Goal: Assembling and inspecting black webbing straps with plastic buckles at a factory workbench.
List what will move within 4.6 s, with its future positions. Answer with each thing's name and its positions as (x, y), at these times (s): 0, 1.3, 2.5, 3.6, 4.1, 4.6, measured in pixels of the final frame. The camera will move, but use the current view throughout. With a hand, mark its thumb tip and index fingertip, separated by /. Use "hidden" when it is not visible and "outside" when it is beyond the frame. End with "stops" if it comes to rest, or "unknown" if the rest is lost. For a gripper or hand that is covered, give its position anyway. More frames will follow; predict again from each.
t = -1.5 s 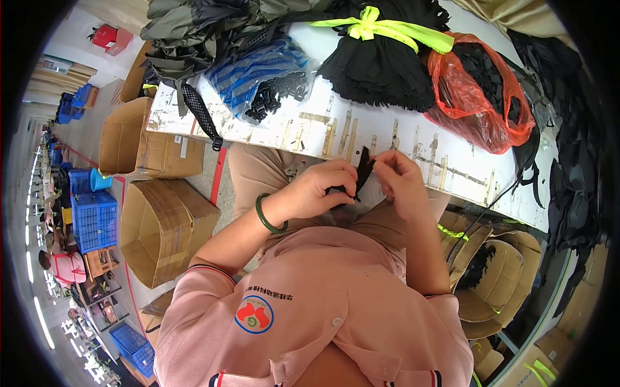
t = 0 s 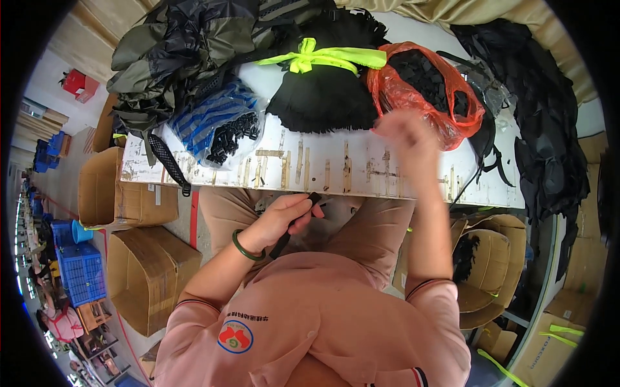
black webbing strap: (294, 224) (295, 234) (307, 197) (305, 203) (300, 213) (309, 204)
black plastic buckle clip: hidden (320, 205) (314, 191) (320, 195) (321, 209) (317, 200)
left hand: (310, 202)/(320, 216) (318, 210)/(317, 212) (311, 200)/(313, 194) (310, 201)/(315, 192) (310, 218)/(314, 213) (316, 213)/(314, 213)
right hand: (391, 129)/(390, 122) (330, 206)/(327, 200) (331, 194)/(331, 187) (328, 198)/(328, 202) (333, 205)/(336, 209) (328, 214)/(332, 205)

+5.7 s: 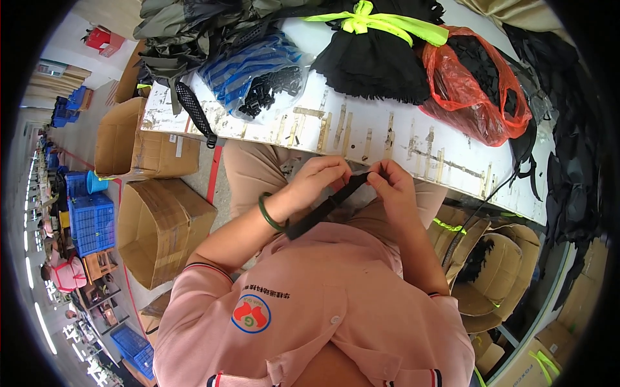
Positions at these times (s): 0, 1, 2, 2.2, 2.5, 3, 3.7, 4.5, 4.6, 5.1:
black webbing strap: (329, 204) (347, 164) hidden hidden hidden hidden hidden hidden hidden hidden
black webbing strap: hidden hidden (386, 163) (349, 161) (356, 173) (351, 175) (356, 185) (349, 185) (351, 173) (356, 181)
black plastic buckle: hidden hidden hidden hidden hidden (296, 108) (347, 161) (348, 168) (352, 169) (353, 165)
left hand: (349, 180)/(347, 177) (343, 194)/(344, 174) (315, 138)/(317, 130) (286, 93)/(284, 79) (299, 111)/(298, 97) (311, 112)/(307, 100) (344, 168)/(358, 152) (341, 173)/(348, 172) (342, 163)/(347, 166) (340, 159)/(336, 154)
right hand: (369, 179)/(371, 178) (415, 106)/(426, 97) (392, 127)/(391, 126) (347, 166)/(352, 163) (352, 174)/(359, 173) (349, 171)/(357, 168) (356, 171)/(358, 177) (358, 177)/(358, 171) (358, 183)/(357, 181) (361, 174)/(369, 178)

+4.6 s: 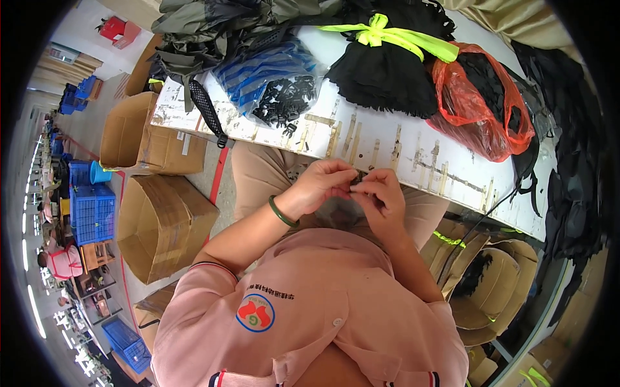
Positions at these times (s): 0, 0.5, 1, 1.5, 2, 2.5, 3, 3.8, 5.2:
black webbing strap: (356, 181) (362, 188) (361, 197) (356, 195) (358, 198) (359, 204) (356, 203) (365, 186) (361, 183)
black plastic buckle: (357, 177) (359, 172) (361, 177) (359, 177) (359, 177) (358, 185) (356, 183) (354, 210) hidden
left hand: (348, 171)/(353, 174) (347, 166)/(343, 161) (355, 185)/(356, 178) (350, 182)/(351, 177) (351, 184)/(350, 178) (350, 192)/(351, 188) (352, 194)/(351, 182) (349, 214)/(348, 207) (362, 184)/(366, 190)
right hand: (364, 191)/(362, 188) (366, 182)/(374, 186) (363, 186)/(369, 190) (357, 189)/(364, 193) (359, 186)/(366, 191) (361, 190)/(366, 194) (366, 182)/(366, 182) (383, 170)/(385, 173) (375, 182)/(373, 168)

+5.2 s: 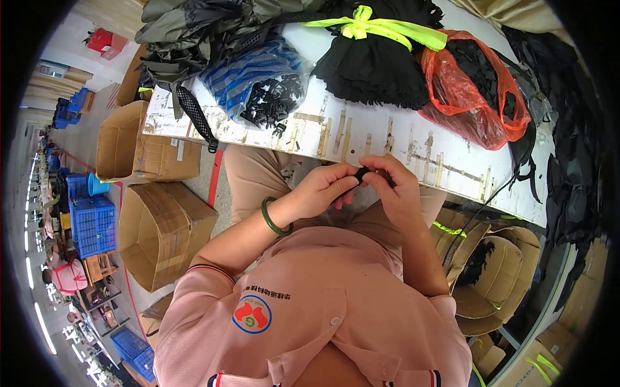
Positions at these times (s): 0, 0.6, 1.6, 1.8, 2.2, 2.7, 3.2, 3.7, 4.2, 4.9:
black webbing strap: (355, 180) (341, 193) (316, 209) (312, 211) (314, 211) (318, 214) (311, 222) (340, 169) (335, 169) (350, 193)
black plastic buckle clip: hidden hidden hidden hidden hidden (354, 179) (349, 185) (351, 160) (353, 162) (360, 170)
left hand: (355, 181)/(360, 187) (353, 182)/(351, 193) (347, 183)/(342, 187) (346, 184)/(342, 187) (345, 183)/(342, 185) (349, 184)/(349, 185) (347, 188)/(348, 189) (345, 172)/(348, 166) (344, 168)/(345, 159) (357, 213)/(352, 207)
right hand: (368, 178)/(366, 163) (372, 184)/(361, 170) (465, 70)/(467, 64) (470, 69)/(474, 66) (488, 70)/(492, 69) (366, 184)/(361, 177) (357, 190)/(352, 182) (353, 184)/(354, 178) (354, 177)/(356, 172) (365, 201)/(370, 192)

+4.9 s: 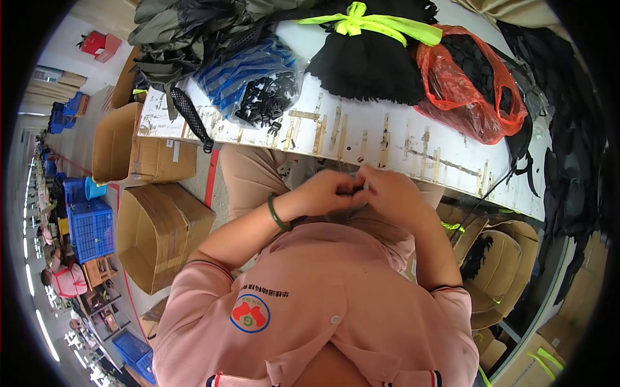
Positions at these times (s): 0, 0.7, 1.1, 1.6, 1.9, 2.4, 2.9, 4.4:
black webbing strap: (349, 191) (342, 196) (345, 216) (359, 180) (379, 178) hidden hidden hidden
black plastic buckle clip: (359, 167) (366, 175) (368, 175) (378, 173) hidden hidden hidden hidden
left hand: (356, 211)/(350, 205) (349, 178)/(358, 172) (350, 185)/(346, 180) (352, 190)/(348, 186) (349, 189)/(356, 185) (379, 95)/(370, 78) (372, 84)/(368, 76) (280, 128)/(281, 121)
right hand: (364, 198)/(369, 190) (365, 181)/(367, 178) (365, 178)/(366, 177) (372, 176)/(378, 174) (412, 171)/(411, 177) (340, 179)/(346, 170) (357, 160)/(356, 162) (341, 162)/(339, 163)

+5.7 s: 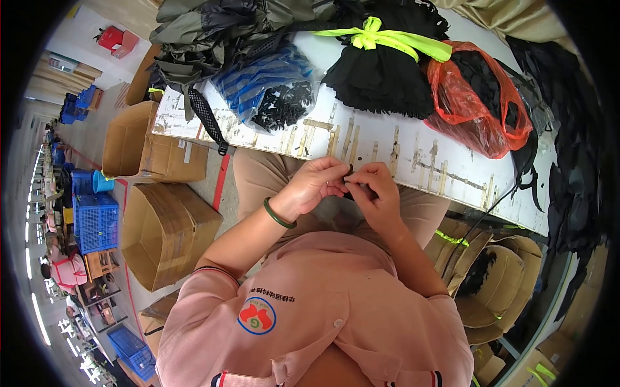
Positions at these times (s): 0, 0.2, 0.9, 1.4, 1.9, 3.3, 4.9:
black webbing strap: (356, 189) (376, 222) (356, 196) (361, 185) (352, 217) (330, 210) (355, 179)
black plastic buckle: (348, 171) (332, 164) (353, 173) (356, 206) hidden hidden hidden
left hand: (344, 168)/(346, 170) (334, 158)/(333, 161) (348, 183)/(347, 176) (350, 208)/(351, 202) (359, 191)/(374, 196) (358, 189)/(355, 191) (355, 184)/(358, 182)
right hand: (356, 186)/(358, 182) (409, 242)/(413, 244) (359, 179)/(361, 181) (377, 174)/(378, 174) (370, 182)/(368, 175) (378, 183)/(377, 176) (372, 184)/(373, 179)

